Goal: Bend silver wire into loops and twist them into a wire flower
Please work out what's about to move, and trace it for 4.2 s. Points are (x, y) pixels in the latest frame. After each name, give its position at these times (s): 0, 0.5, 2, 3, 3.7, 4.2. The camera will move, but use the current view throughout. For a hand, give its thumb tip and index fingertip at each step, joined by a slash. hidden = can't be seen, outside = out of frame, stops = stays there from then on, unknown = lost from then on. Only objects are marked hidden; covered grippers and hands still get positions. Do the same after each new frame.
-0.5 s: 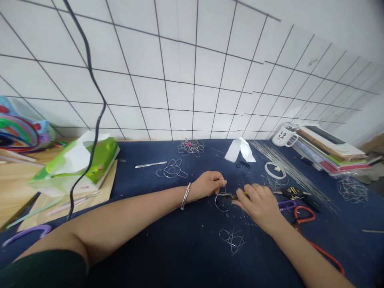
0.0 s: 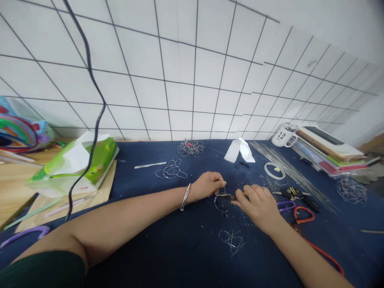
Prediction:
yellow-handled pliers: (235, 198) (235, 198) (238, 204) (244, 193) (243, 195) (249, 190)
left hand: (226, 183)/(223, 187) (225, 182)/(222, 187) (226, 189)/(226, 189) (224, 178)/(222, 181) (221, 173)/(218, 177) (219, 174)/(220, 171)
right hand: (238, 202)/(238, 192) (236, 202)/(239, 195) (234, 208)/(240, 208) (242, 196)/(245, 197) (241, 198)/(244, 198) (247, 193)/(248, 191)

